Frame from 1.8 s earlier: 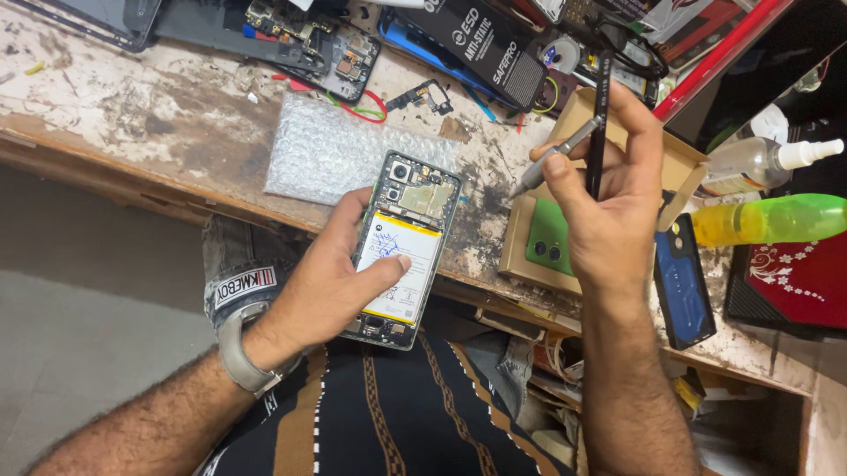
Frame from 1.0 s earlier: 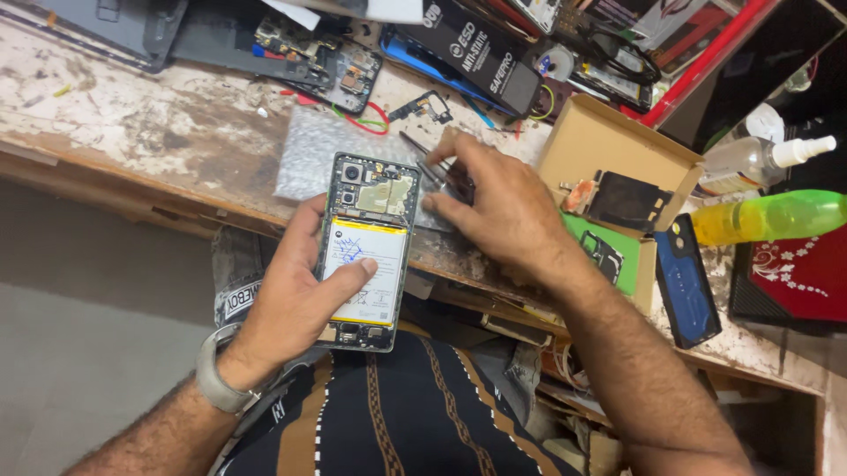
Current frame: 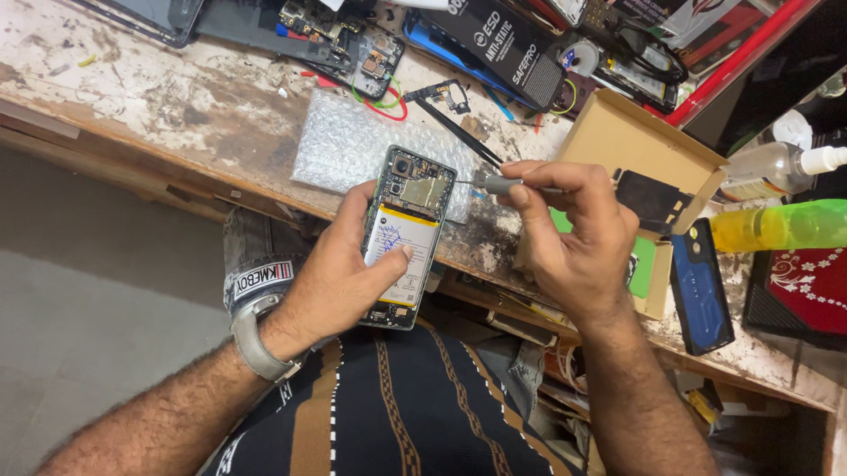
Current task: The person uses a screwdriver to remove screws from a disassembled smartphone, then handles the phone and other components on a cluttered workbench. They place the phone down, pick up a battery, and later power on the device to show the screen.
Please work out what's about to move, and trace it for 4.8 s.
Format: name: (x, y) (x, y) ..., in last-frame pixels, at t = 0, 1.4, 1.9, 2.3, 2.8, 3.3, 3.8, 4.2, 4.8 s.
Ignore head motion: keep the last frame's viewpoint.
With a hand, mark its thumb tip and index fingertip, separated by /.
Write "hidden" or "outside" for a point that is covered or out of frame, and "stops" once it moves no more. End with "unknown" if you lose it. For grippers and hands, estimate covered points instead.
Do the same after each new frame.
opened green smartphone with exposed battery: (404, 238) (402, 234) (402, 236) (404, 236) (404, 237) (408, 240) (408, 238) (405, 240) (417, 253)
silver precision screwdriver: (506, 185) (477, 177) (485, 179) (491, 178) (496, 184) (505, 184) (513, 180) (524, 182) (495, 246)
left hand: (405, 249)/(389, 184) (403, 247)/(387, 182) (407, 248)/(391, 183) (406, 248)/(391, 184) (405, 248)/(389, 184) (409, 250)/(396, 187) (408, 251)/(402, 194) (408, 252)/(403, 196) (422, 244)/(427, 216)
right hand: (519, 186)/(534, 174) (478, 183)/(486, 164) (488, 190)/(492, 158) (481, 189)/(495, 169) (494, 199)/(495, 177) (506, 196)/(505, 177) (517, 195)/(521, 176) (527, 194)/(532, 176) (496, 256)/(509, 234)

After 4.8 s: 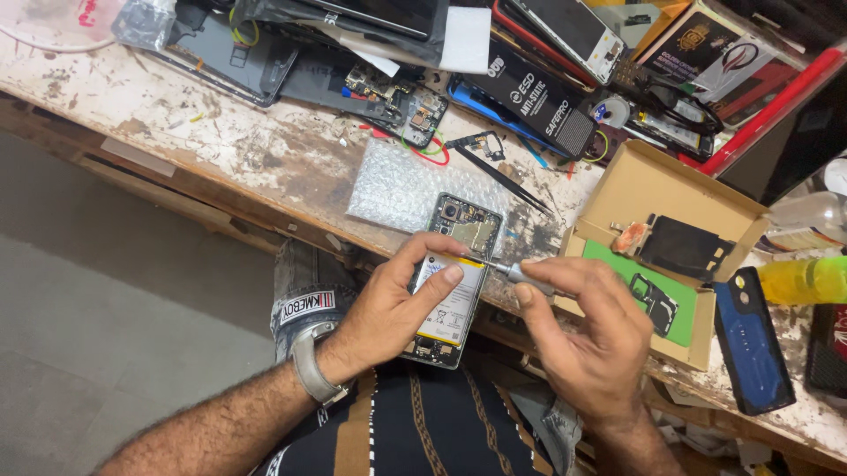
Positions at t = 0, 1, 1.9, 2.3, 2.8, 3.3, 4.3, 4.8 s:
opened green smartphone with exposed battery: (453, 282) (430, 261) (442, 272) (444, 274) (439, 278) (367, 251) (320, 252) (325, 270)
left hand: (457, 273)/(462, 249) (440, 259)/(439, 233) (444, 272)/(444, 246) (442, 272)/(444, 245) (431, 267)/(439, 231) (386, 241)/(375, 285) (381, 279)/(335, 297) (328, 279)/(346, 307)
right hand: (525, 286)/(537, 265) (539, 280)/(552, 260) (526, 297)/(533, 236) (536, 291)/(556, 270) (533, 265)/(551, 253) (533, 270)/(546, 260) (544, 275)/(559, 269) (539, 273)/(555, 265)

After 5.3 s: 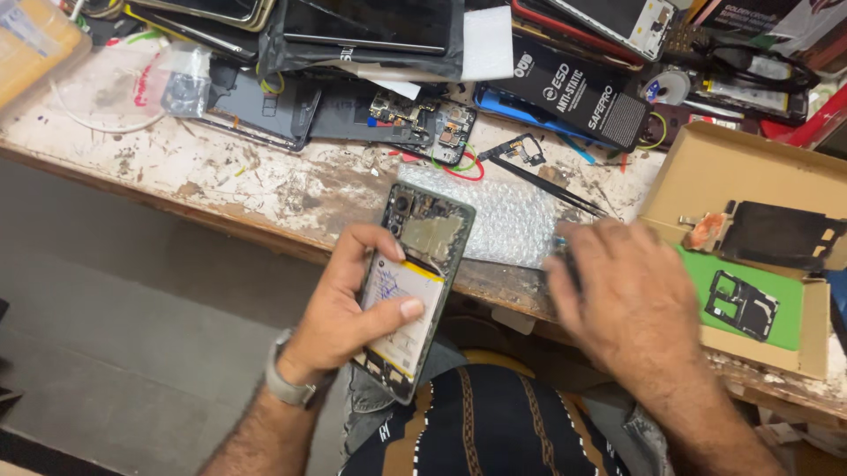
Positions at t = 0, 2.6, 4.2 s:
opened green smartphone with exposed battery: (412, 288) (436, 232) (436, 232)
stack of phone screens in black wrap with white foam: (380, 34) (396, 7) hidden
left hand: (412, 307)/(393, 255) (383, 23)/outside unknown
right hand: (547, 261)/(569, 227) (516, 111)/(510, 90) (520, 109)/(518, 81)

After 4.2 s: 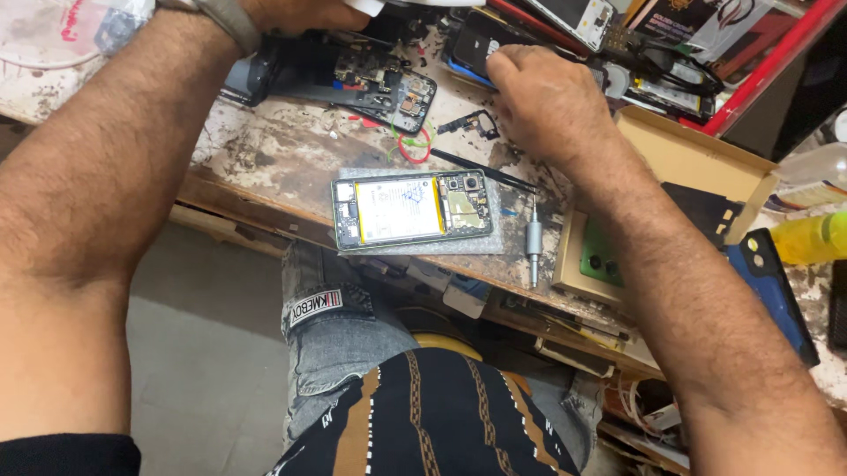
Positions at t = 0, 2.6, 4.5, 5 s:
right hand: (500, 96)/(500, 68) (497, 104)/(498, 75) (496, 103)/(505, 80) (462, 56)/(461, 43)

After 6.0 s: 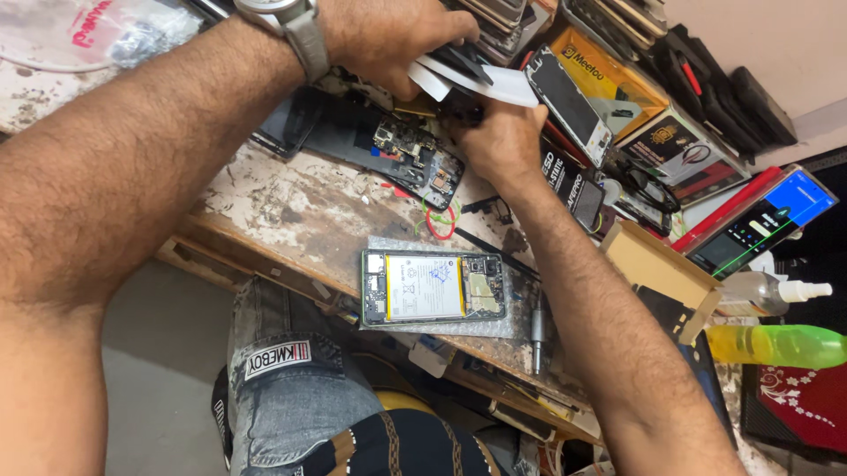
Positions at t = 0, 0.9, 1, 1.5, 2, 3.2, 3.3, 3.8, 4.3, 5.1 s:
stack of phone screens in black wrap with white foam: (463, 69) (467, 68) (468, 67) (469, 67) (459, 89) (415, 62) stops
dark phone panel with loose circuit board: (377, 141) (377, 141) (377, 141) (377, 141) (377, 141) (385, 144) (383, 140) (377, 112) (370, 101) (374, 131)
left hand: (417, 91)/(457, 37) (414, 92)/(463, 35) (415, 91)/(464, 33) (421, 90)/(463, 37) (418, 110)/(459, 66) (366, 170)/(385, 134) (363, 170)/(379, 137) (360, 141)/(377, 119) (366, 117)/(369, 106) (349, 159)/(364, 145)
right hand: (446, 126)/(463, 90) (469, 135)/(475, 104) (468, 137)/(474, 108) (470, 125)/(479, 107) (532, 169)/(527, 157) (573, 450)/(583, 438) (565, 453)/(575, 440) (565, 447)/(574, 432) (569, 447)/(576, 430) (563, 443)/(574, 427)

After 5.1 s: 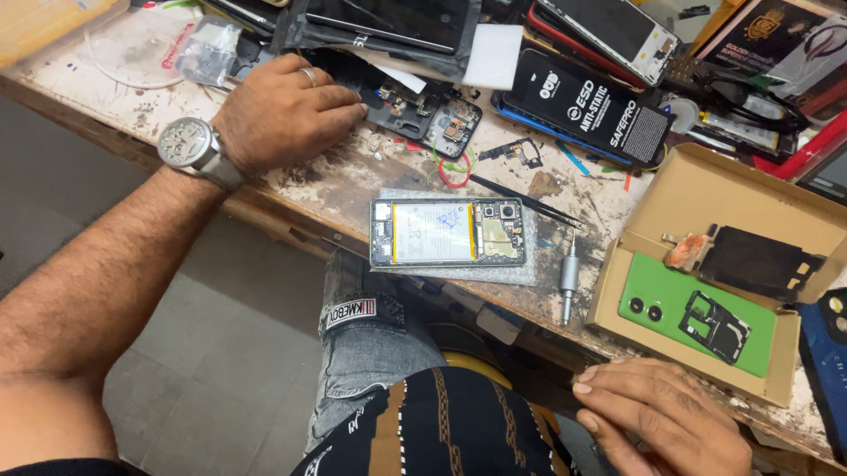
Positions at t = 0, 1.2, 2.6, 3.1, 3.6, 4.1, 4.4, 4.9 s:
opened green smartphone with exposed battery: (447, 231) (447, 231) (445, 234) (507, 273) (528, 312) (499, 315) (488, 338) (452, 273)
left hand: (344, 129)/(355, 112) (345, 131)/(361, 120) (418, 275)/(435, 184) (480, 346)/(454, 243) (507, 382)/(480, 278) (494, 384)/(470, 296) (433, 305)/(503, 350) (417, 299)/(481, 288)
right hand: (576, 403)/(585, 385) (574, 399)/(584, 383) (561, 420)/(570, 403) (534, 371)/(573, 315) (582, 354)/(560, 305) (555, 321)/(543, 291) (541, 324)/(520, 310) (543, 353)/(593, 294)

